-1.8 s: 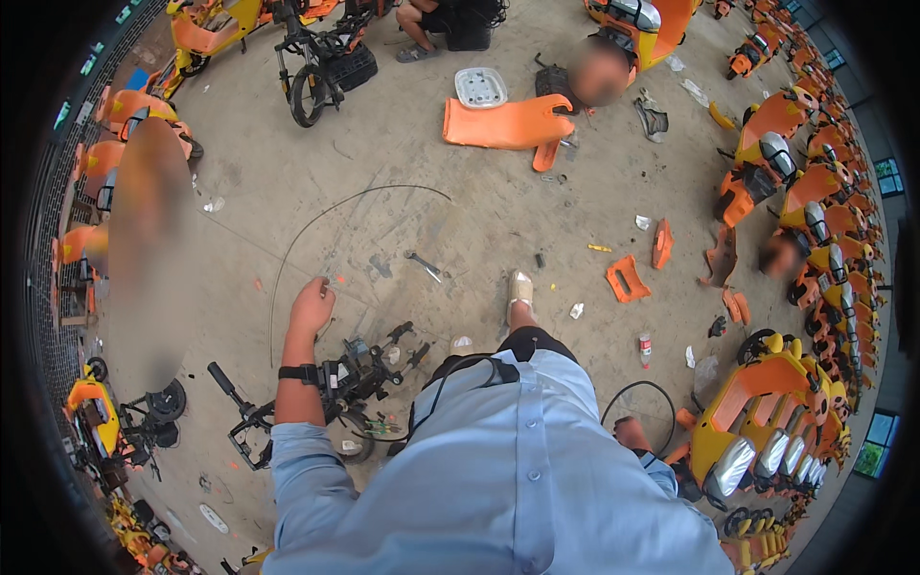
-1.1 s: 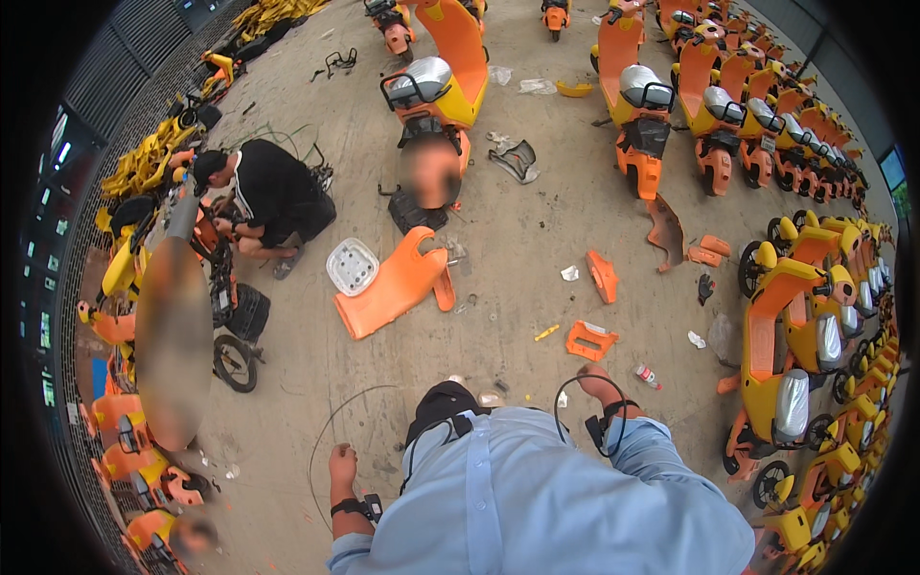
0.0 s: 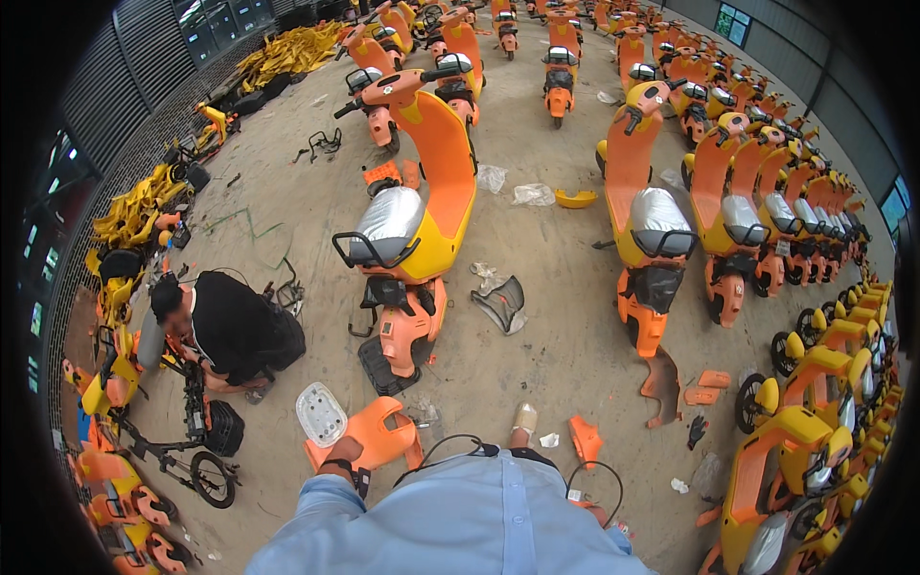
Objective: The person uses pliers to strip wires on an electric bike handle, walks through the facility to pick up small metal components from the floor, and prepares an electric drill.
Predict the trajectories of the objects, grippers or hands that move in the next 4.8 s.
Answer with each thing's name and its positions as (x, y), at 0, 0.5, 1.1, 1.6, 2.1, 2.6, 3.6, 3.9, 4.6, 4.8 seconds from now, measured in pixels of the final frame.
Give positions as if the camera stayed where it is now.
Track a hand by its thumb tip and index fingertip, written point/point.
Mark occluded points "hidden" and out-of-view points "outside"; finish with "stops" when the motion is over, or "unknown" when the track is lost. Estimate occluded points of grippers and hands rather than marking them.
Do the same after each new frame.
left hand: (363, 441)/(360, 438) (402, 371)/(399, 373) (457, 203)/(454, 206) (438, 209)/(434, 214) (472, 147)/(470, 154) (471, 76)/(468, 81) outside outside outside outside
right hand: (582, 509)/(579, 510) (630, 345)/(627, 346) (654, 334)/(652, 339) (615, 212)/(613, 217) (565, 104)/(565, 107) (597, 122)/(598, 126) (558, 50)/(561, 48) (563, 60)/(566, 64) (546, 47)/(547, 51) (538, 41)/(539, 45)

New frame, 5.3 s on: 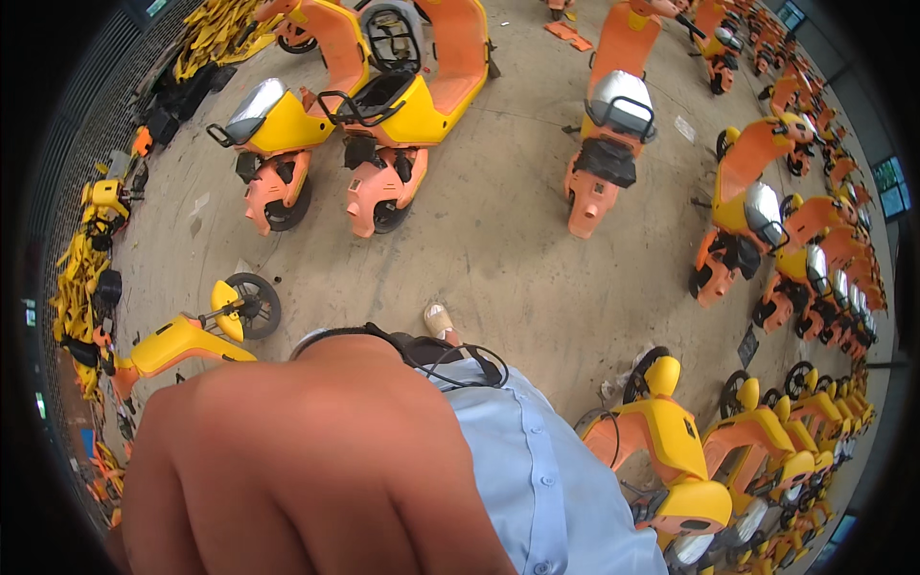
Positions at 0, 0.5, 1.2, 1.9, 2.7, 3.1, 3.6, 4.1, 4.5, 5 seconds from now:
left hand: outside/(262, 561) (57, 252)/(80, 295) (112, 65)/(107, 111) (52, 214)/(57, 232) (76, 217)/(82, 208) (139, 294)/(136, 294) (131, 251)/(130, 252) (128, 243)/(129, 246) (124, 225)/(125, 230) (137, 166)/(138, 164)
right hand: (572, 417)/(572, 418) (541, 289)/(544, 289) (495, 175)/(494, 181) (353, 174)/(357, 177) (214, 140)/(212, 130) (206, 160)/(209, 144) (229, 158)/(241, 153) (208, 136)/(212, 137) (169, 108)/(173, 108) (198, 146)/(200, 149)

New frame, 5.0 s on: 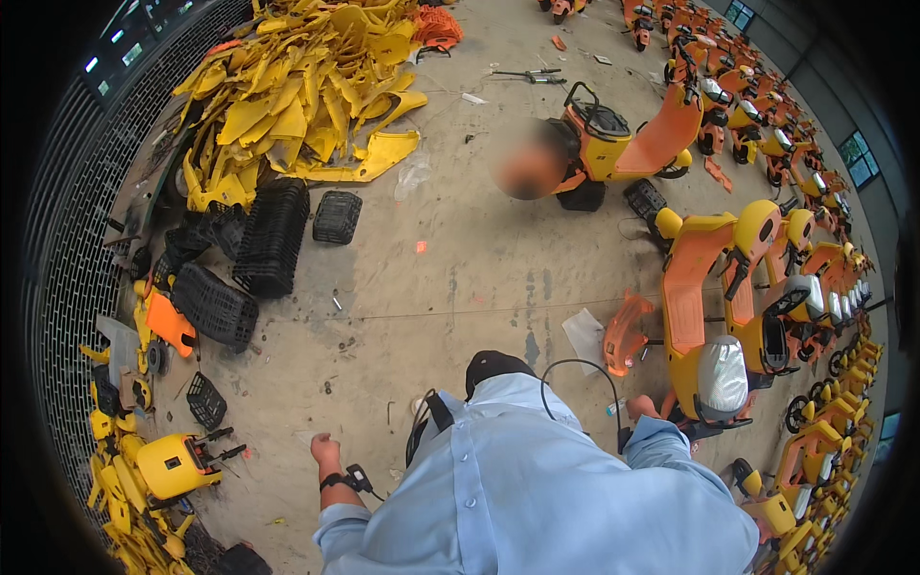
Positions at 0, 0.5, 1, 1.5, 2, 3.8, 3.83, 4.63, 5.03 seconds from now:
left hand: (330, 441)/(325, 433) (327, 308)/(320, 300) (327, 275)/(330, 283) (354, 150)/(353, 154) (372, 93)/(370, 96) (454, 293)/(458, 291) (459, 298)/(461, 296) (445, 261)/(432, 268) (480, 283)/(467, 288)
right hand: (619, 409)/(620, 411) (574, 339)/(575, 339) (566, 231)/(567, 236) (551, 224)/(551, 232) (551, 152)/(553, 158) (418, 110)/(415, 112) (405, 112)/(402, 116) (307, 175)/(310, 176) (287, 224)/(292, 224)

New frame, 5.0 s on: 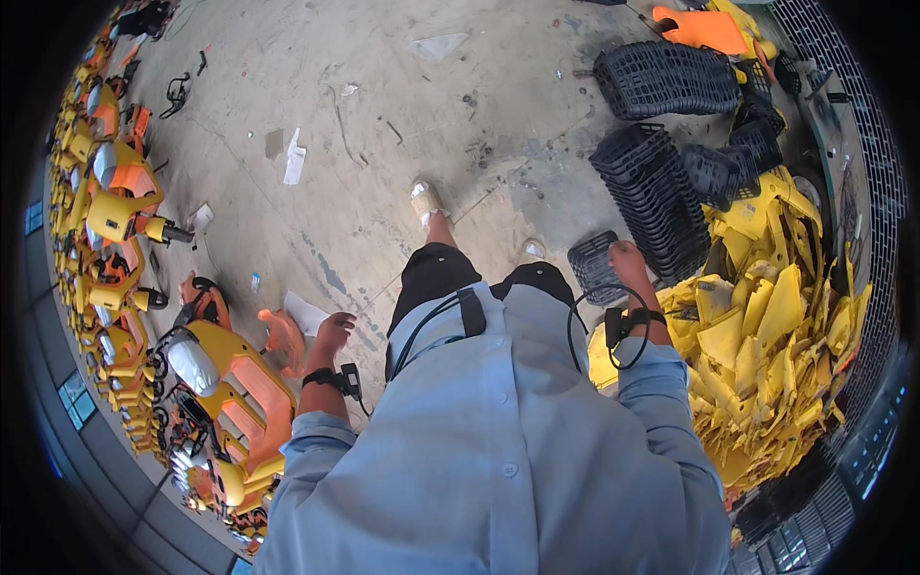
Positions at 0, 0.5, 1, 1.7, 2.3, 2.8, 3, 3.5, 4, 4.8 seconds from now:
small metal bolts: hidden hidden (473, 141) (488, 150) (480, 119) (479, 118) (480, 122) (478, 156) (482, 156) (478, 142)
left hand: (342, 334)/(354, 320) (348, 198)/(361, 187) (457, 209)/(464, 205) (464, 194)/(470, 191) (455, 184)/(462, 178) (447, 177)/(453, 169) (451, 179)/(458, 173) (462, 186)/(468, 182) (462, 188)/(468, 185) (465, 192)/(471, 191)
right hand: (611, 245)/(610, 247) (531, 181)/(532, 189) (491, 158)/(497, 160) (489, 155)/(497, 157) (483, 125)/(486, 116) (488, 123)/(485, 119) (486, 127)/(486, 123) (480, 156)/(486, 163) (480, 160)/(485, 167) (482, 148)/(484, 147)

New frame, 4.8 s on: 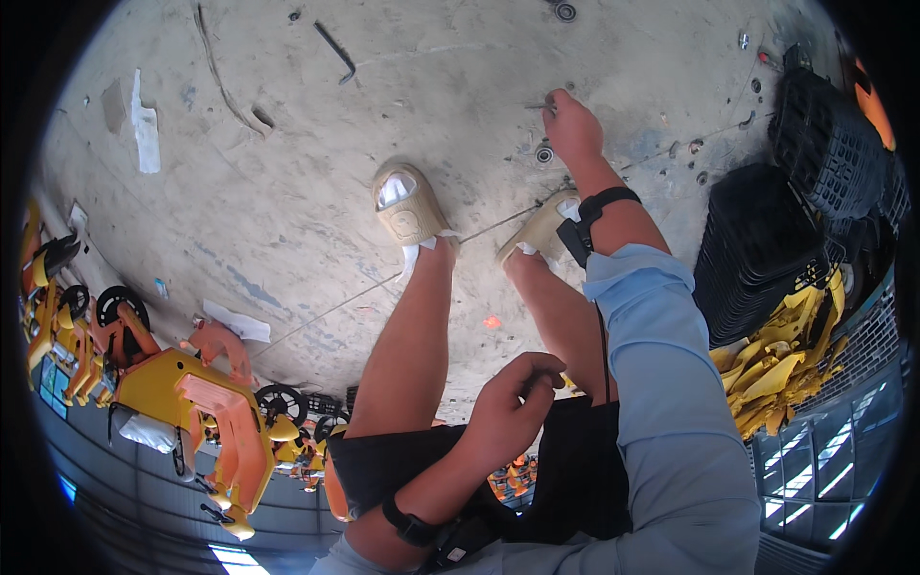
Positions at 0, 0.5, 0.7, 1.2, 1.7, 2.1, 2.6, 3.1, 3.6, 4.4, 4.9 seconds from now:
small metal bolts: (548, 105) (542, 117) (510, 208) (517, 230) (561, 243) (585, 258) (592, 252) (601, 246) outside outside hidden
left hand: (544, 384)/(556, 372) (557, 383)/(569, 369) (566, 387)/(579, 376) (550, 387)/(562, 377) (539, 389)/(551, 380) (528, 386)/(537, 380) (525, 385)/(532, 379) (515, 374)/(522, 365) (289, 539)/(295, 513) (210, 479)/(206, 441) unknown
right hand: (546, 111)/(549, 105) (530, 119)/(538, 118) (506, 217)/(502, 219) (507, 236)/(517, 237) (554, 236)/(550, 239) (576, 256)/(579, 254) (570, 240)/(568, 239) (587, 238)/(594, 240) outside outside unknown

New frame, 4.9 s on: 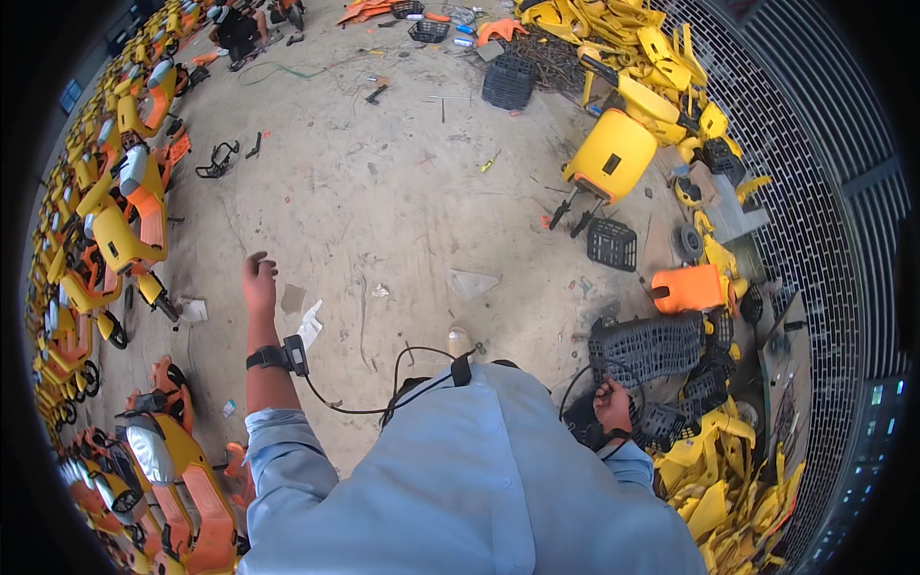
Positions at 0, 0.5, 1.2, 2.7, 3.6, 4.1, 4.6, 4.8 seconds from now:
small metal bolts: (605, 390) (555, 282) (495, 193) (338, 11) outside (262, 2) (249, 9) (233, 20)
left hand: (267, 263)/(270, 256) (315, 386)/(320, 387) (268, 155)/(271, 154) (247, 128)/(250, 133) outside (256, 2)/outside (246, 9)/(249, 8) (230, 21)/(233, 19)
right hand: (611, 378)/(606, 376) (551, 263)/(538, 260) (487, 179)/(483, 184) (339, 6)/(334, 8) outside outside outside outside/(330, 2)

